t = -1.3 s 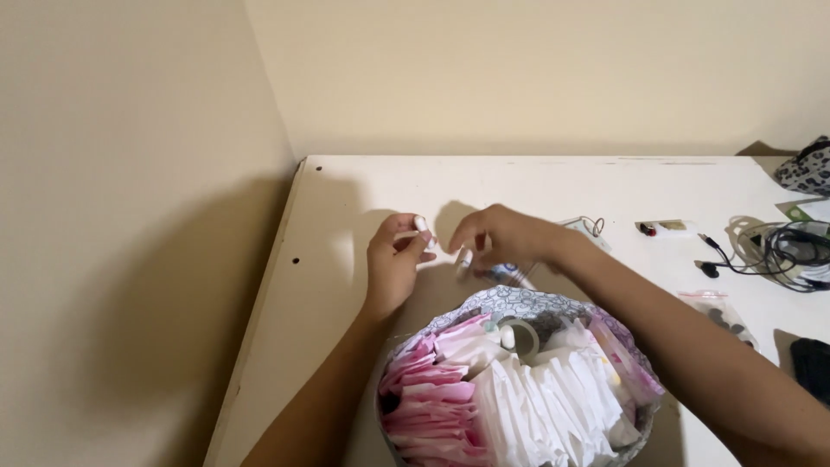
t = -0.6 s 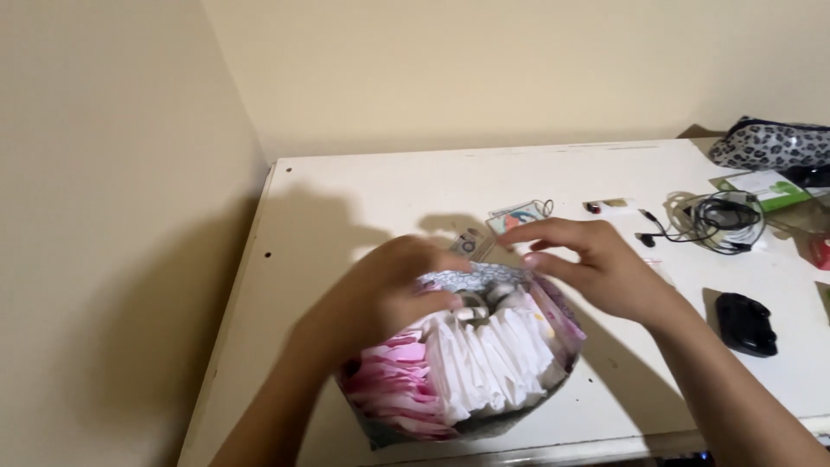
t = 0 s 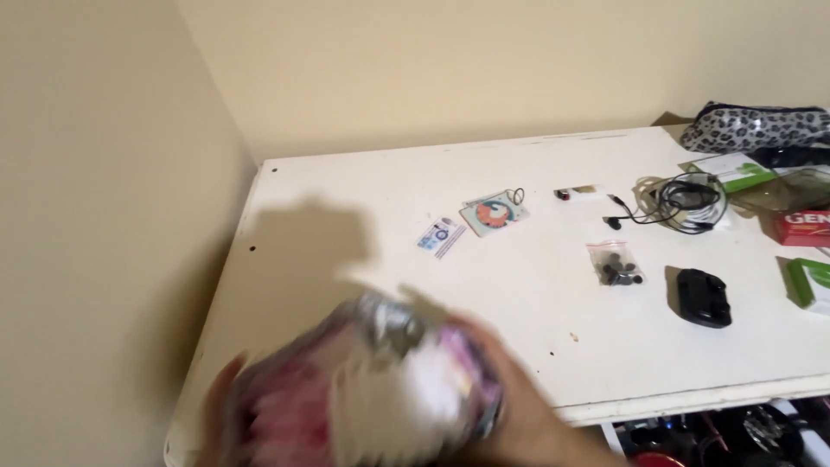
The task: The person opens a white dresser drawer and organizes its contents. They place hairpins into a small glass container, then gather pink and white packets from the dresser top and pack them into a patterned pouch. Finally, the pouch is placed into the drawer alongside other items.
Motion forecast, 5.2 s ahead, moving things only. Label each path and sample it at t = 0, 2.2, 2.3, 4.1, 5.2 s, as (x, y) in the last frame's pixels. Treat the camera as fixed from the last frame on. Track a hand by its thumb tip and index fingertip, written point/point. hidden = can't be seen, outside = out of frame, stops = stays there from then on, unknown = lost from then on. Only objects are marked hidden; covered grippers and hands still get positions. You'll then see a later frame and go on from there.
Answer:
patterned pouch of pink and white packets: (361, 389) (485, 361) (488, 378) outside outside
right hand: (438, 447)/(446, 324) outside/(610, 359) outside/(682, 397) outside outside

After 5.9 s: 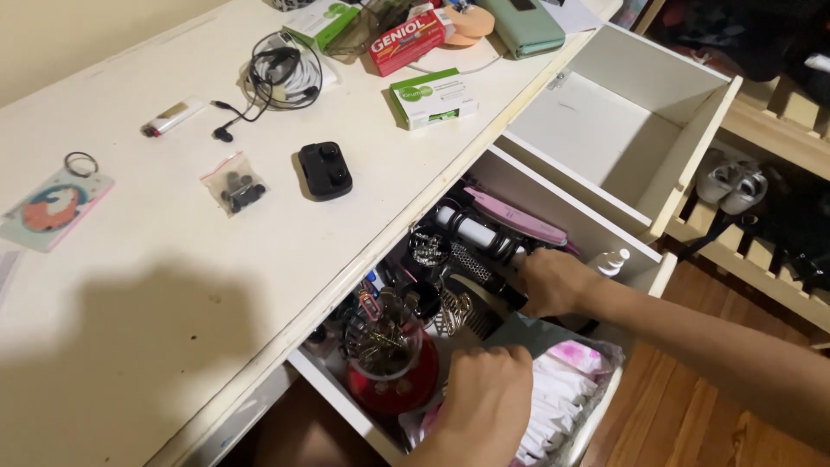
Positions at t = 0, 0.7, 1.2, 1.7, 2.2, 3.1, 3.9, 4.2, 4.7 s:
patterned pouch of pink and white packets: (545, 396) (553, 397) (548, 393) (534, 393) (536, 384) (509, 392) stops
black round hairbrush: (490, 278) (479, 267) (482, 264) (488, 246) (486, 253) (593, 180) (553, 256) (541, 279) (465, 280)
gold and black flat hairbrush: (477, 304) (477, 304) (477, 304) (477, 304) (477, 304) (473, 224) (470, 232) (469, 241) (475, 257)
left hand: (506, 372)/(508, 360) (507, 392)/(500, 367) (506, 377)/(505, 359) (493, 332)/(491, 325) (490, 369)/(486, 351) (524, 244)/(526, 253) (523, 251)/(525, 260) (506, 259)/(509, 264) (399, 295)/(419, 265)
right hand: (529, 306)/(536, 293) (520, 298)/(519, 296) (517, 306)/(524, 287) (501, 300)/(526, 275) (526, 274)/(525, 261) (567, 248)/(578, 237) (566, 250)/(557, 258) (544, 292)/(540, 282) (541, 275)/(556, 285)

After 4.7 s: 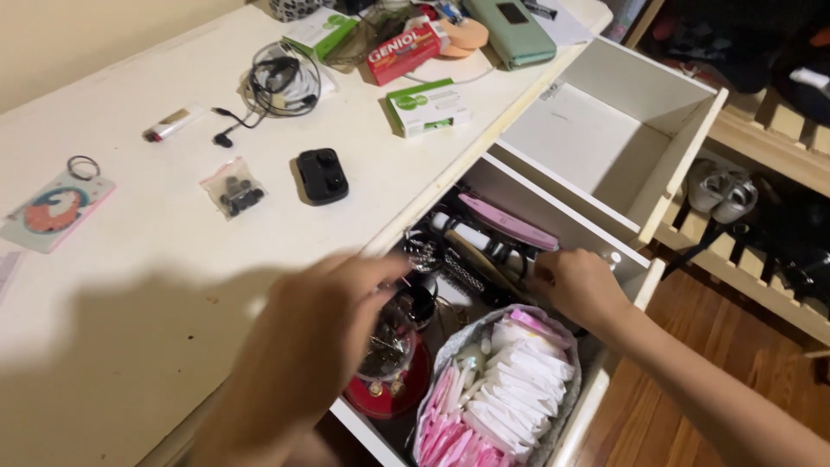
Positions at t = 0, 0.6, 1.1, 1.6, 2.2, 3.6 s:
patterned pouch of pink and white packets: (499, 392) (499, 392) (499, 392) (496, 440) (485, 423) (485, 423)
left hand: (389, 299)/(409, 269) (265, 425)/(277, 422) (366, 385)/(371, 383) (372, 391)/(373, 403) (299, 404)/(319, 395) (414, 394)/(373, 311)
right hand: (532, 282)/(547, 292) (502, 293)/(506, 287) (434, 325)/(436, 327) (464, 381)/(462, 383) (467, 337)/(466, 335) (447, 318)/(435, 320)

